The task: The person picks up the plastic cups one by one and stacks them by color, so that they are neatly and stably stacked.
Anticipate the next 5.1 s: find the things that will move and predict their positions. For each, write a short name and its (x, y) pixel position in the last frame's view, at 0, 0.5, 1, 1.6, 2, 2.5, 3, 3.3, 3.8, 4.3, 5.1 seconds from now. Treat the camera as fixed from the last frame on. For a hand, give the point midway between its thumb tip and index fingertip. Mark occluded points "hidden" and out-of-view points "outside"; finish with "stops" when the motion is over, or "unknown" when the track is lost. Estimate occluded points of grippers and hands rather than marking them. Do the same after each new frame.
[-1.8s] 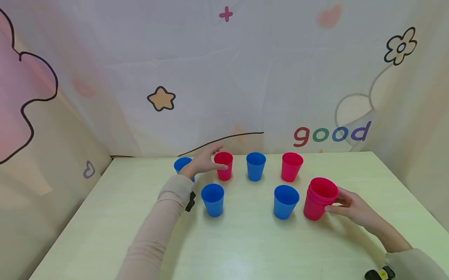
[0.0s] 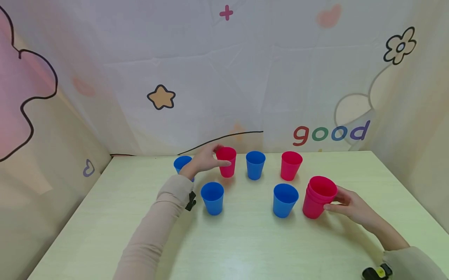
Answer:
red plastic cup: (227, 162) (226, 160) (227, 158) (229, 155) (234, 155) (246, 158) (260, 160) (269, 160) (284, 159) (293, 157) (305, 162)
left hand: (229, 155) (229, 153) (229, 152) (230, 148) (234, 148) (245, 150) (258, 153) (265, 153) (278, 151) (287, 151) (298, 155)

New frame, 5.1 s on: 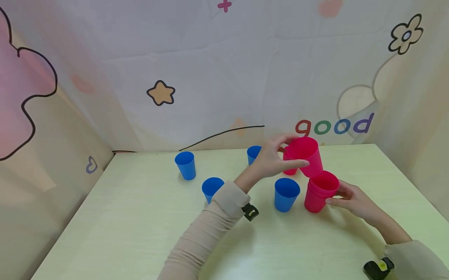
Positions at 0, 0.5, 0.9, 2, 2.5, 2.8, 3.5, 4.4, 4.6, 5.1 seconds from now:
red plastic cup: (307, 156) (318, 160) (321, 164) (325, 174) (325, 180) stops
left hand: (300, 149) (310, 153) (316, 157) (320, 167) (321, 173) (319, 173) (300, 160) (288, 150) stops

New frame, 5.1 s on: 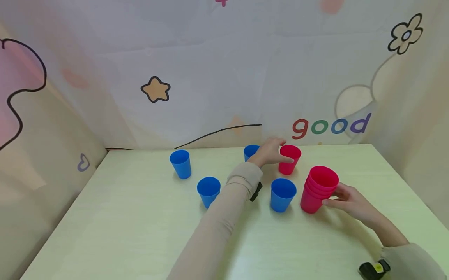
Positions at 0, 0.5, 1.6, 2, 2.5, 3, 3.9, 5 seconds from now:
red plastic cup: (289, 159) (289, 159) (287, 152) (280, 152) (281, 151) (282, 152) (288, 154) (312, 155)
left hand: (288, 151) (289, 153) (286, 145) (279, 144) (279, 143) (279, 144) (283, 144) (301, 145)
right hand: (316, 189) (317, 189) (326, 179) (327, 172) stops

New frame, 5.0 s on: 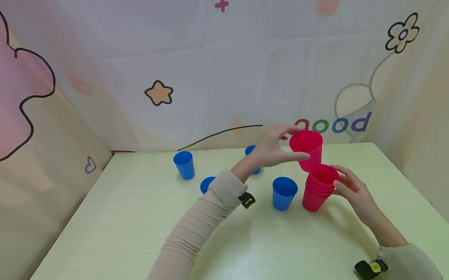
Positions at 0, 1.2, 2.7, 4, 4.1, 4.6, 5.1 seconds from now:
red plastic cup: (307, 150) (321, 156) (325, 172) stops
left hand: (301, 143) (316, 149) (319, 165) (292, 165) (289, 166) (267, 174) (240, 176)

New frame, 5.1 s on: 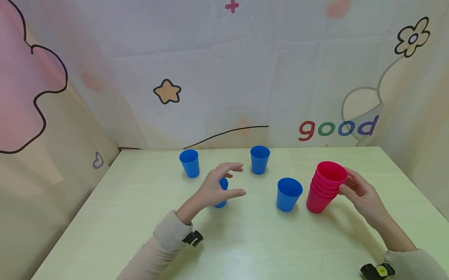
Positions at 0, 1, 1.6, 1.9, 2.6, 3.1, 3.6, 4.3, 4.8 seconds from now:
blue plastic cup: (288, 194) (288, 194) (288, 194) (288, 194) (285, 194) (283, 194) (281, 193) (276, 189) (270, 184)
left hand: (245, 175) (220, 179) stops
right hand: (332, 174) (341, 174) (301, 187) (292, 191) (284, 184) (281, 183) (279, 182) (273, 177) (268, 172)

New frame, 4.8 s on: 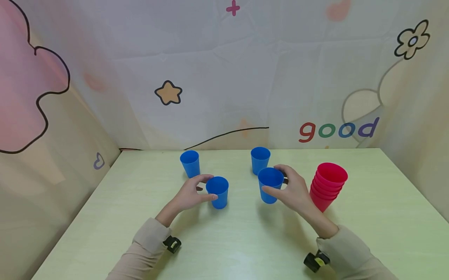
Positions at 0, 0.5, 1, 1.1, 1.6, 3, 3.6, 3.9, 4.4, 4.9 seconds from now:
blue plastic cup: (270, 185) (263, 178) (251, 171) (248, 169) (241, 164) (222, 170) (220, 175) (219, 178) (218, 182) (218, 183)
right hand: (268, 174) (261, 168) (250, 160) (247, 159) (240, 154) (224, 159) (221, 165) (220, 169) (219, 175) (219, 177)

